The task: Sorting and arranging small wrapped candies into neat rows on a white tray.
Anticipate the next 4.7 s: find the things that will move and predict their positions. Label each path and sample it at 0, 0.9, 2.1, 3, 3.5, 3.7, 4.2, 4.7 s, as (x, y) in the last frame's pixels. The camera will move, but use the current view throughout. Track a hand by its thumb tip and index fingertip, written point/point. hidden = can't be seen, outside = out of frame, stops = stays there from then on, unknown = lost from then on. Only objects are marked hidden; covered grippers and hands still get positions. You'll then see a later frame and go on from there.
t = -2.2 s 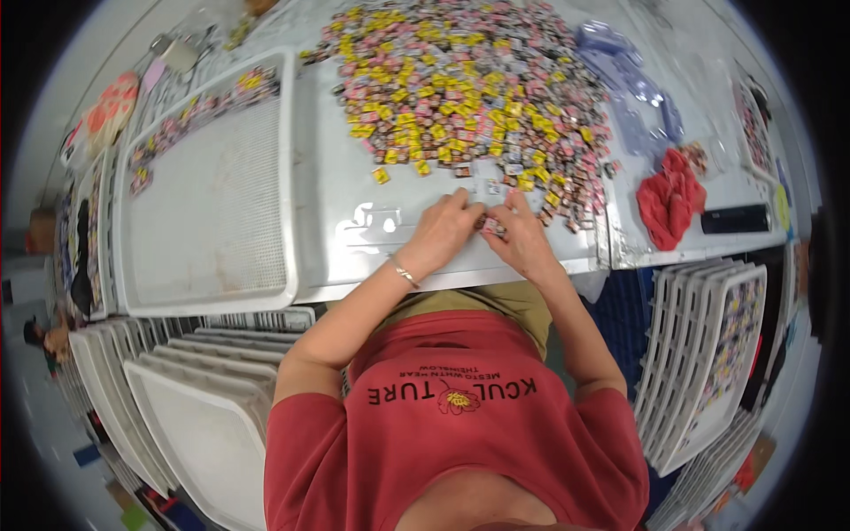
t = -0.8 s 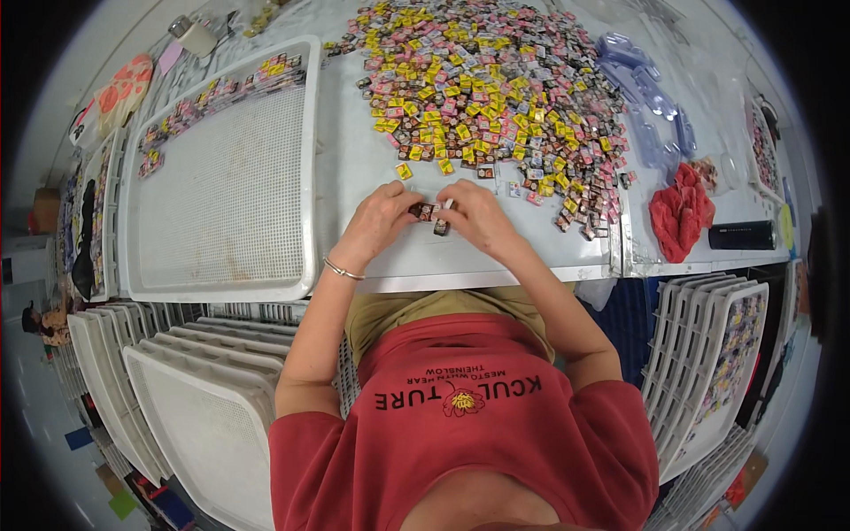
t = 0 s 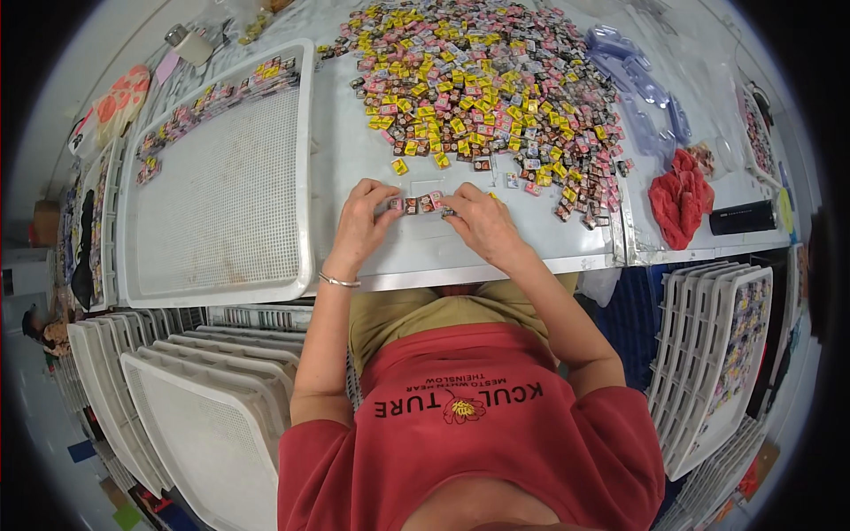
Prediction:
clear plastic blister tray: (425, 200) (432, 199) (439, 208) (439, 219) (445, 221) (446, 225) (431, 216) (428, 218)
brown wrapped candy: (425, 203) hidden hidden hidden hidden hidden hidden (420, 220)
pink wrapped candy: (437, 200) hidden hidden (445, 218) hidden hidden hidden (431, 219)
left hand: (396, 213)/(398, 194) (436, 223)/(440, 191) (429, 211)/(435, 200) (439, 227)/(443, 207) (436, 226)/(444, 210) (434, 239)/(440, 226) (437, 244)/(446, 220) (413, 225)/(413, 203)
right hand: (451, 219)/(445, 203) (546, 173)/(541, 160) (491, 196)/(499, 182) (492, 198)/(494, 177) (469, 235)/(471, 200) (468, 232)/(471, 200) (464, 230)/(458, 218) (497, 194)/(490, 178)

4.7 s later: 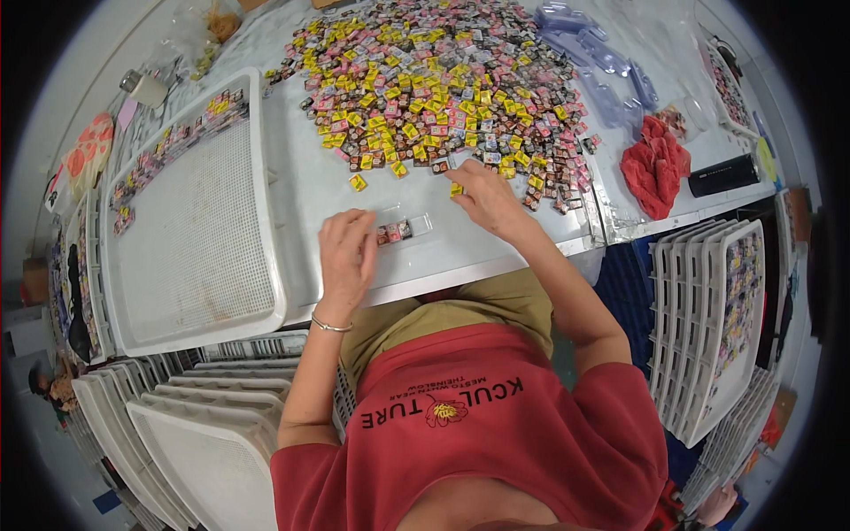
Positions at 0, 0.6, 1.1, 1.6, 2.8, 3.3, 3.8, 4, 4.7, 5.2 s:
yellow wrapped candy: (456, 190) (470, 191) (424, 222) (414, 225) stops
pink wrapped candy: hidden hidden hidden hidden hidden (427, 153) (431, 211) (429, 215) (423, 224) (425, 217)
left hand: (379, 239)/(376, 218) (348, 264)/(345, 246) (377, 260)/(373, 236) (370, 261)/(377, 236) outside/(362, 496) (365, 255)/(359, 229) (404, 257)/(380, 212) (346, 252)/(333, 227) (350, 249)/(347, 233) (355, 256)/(354, 236)
right hand: (461, 193)/(453, 178) (471, 196)/(461, 180) (424, 221)/(428, 219) (426, 233)/(420, 228) (348, 146)/(343, 145) (427, 157)/(419, 149) (433, 222)/(422, 206) (433, 226)/(427, 212) (435, 234)/(425, 209) (440, 235)/(430, 218)

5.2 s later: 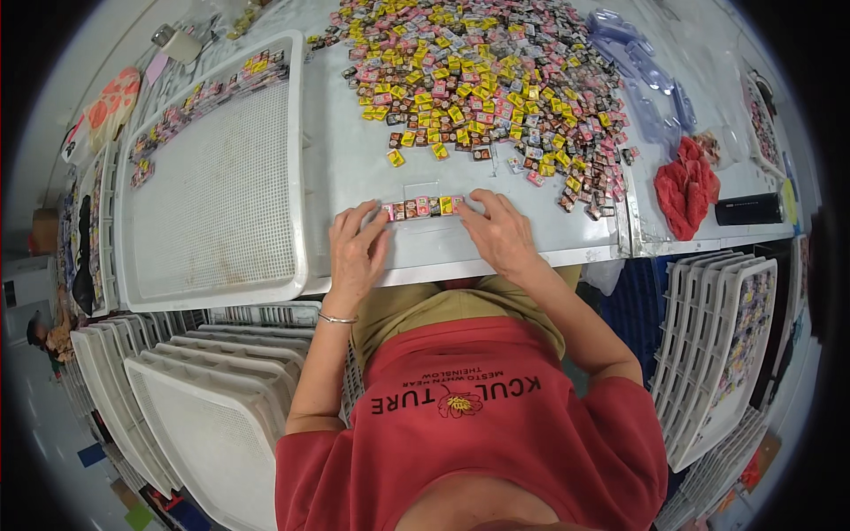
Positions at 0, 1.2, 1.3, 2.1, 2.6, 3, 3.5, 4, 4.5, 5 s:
pink wrapped candy: (458, 203) (527, 203) (527, 203) (527, 203) (527, 203) (527, 203) (527, 203) hidden hidden hidden
pale lavender wrapped candy: hidden hidden hidden (522, 148) (455, 197) (455, 201) (456, 206) stops
brown wrapped candy: hidden hidden hidden hidden (480, 154) (480, 154) (480, 154) (480, 154) (488, 152) (445, 169)
left hand: (382, 234)/(384, 213) (415, 231)/(411, 192) (404, 228)/(398, 191) (456, 250)/(446, 203) (456, 248)/(444, 203) (456, 249)/(441, 204) (453, 248)/(435, 205) (449, 251)/(437, 206) (486, 161)/(486, 148) (420, 164)/(419, 153)
right hand: (471, 223)/(464, 205) (519, 173)/(511, 163) (520, 174)/(514, 163) (532, 159)/(520, 147) (455, 204)/(458, 187) (456, 213)/(452, 197) (454, 219)/(450, 203) (496, 206)/(492, 189) (536, 206)/(540, 199) (500, 109)/(501, 109)

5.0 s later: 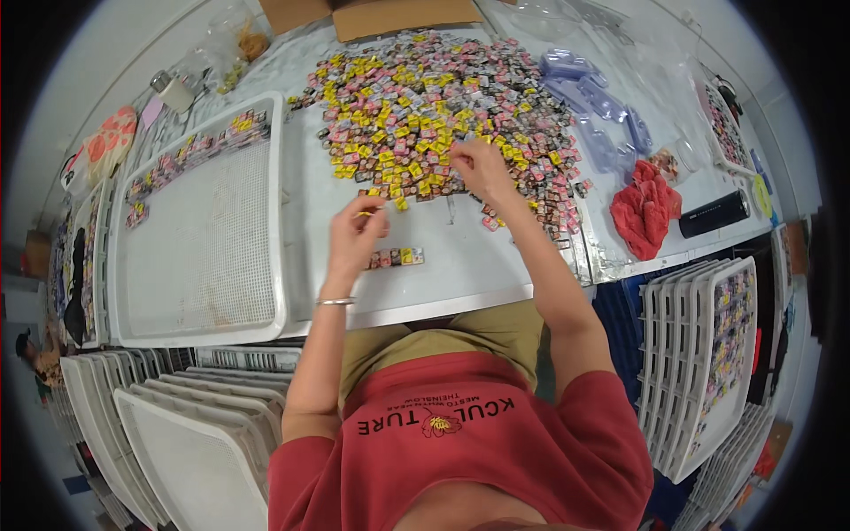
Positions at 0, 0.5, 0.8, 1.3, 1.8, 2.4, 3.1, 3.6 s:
brown wrapped candy: (407, 218) (369, 237) (370, 239) (375, 248) stops
pink wrapped candy: hidden (460, 157) (434, 189) (387, 247) stops
black wrapped candy: hidden hidden hidden hidden (457, 197) (426, 216) (399, 249) (402, 247)
left hand: (384, 216)/(383, 206) (374, 239)/(370, 234) (374, 241)/(368, 237) (370, 247)/(367, 242) (369, 255)/(368, 239) (372, 253)/(366, 238) (375, 254)/(376, 242) (351, 248)/(348, 251)
right hand: (456, 159)/(457, 159) (462, 175)/(462, 170) (391, 231)/(389, 225) (436, 190)/(432, 180) (465, 205)/(457, 190) (423, 217)/(427, 209) (401, 243)/(400, 235) (423, 250)/(420, 240)

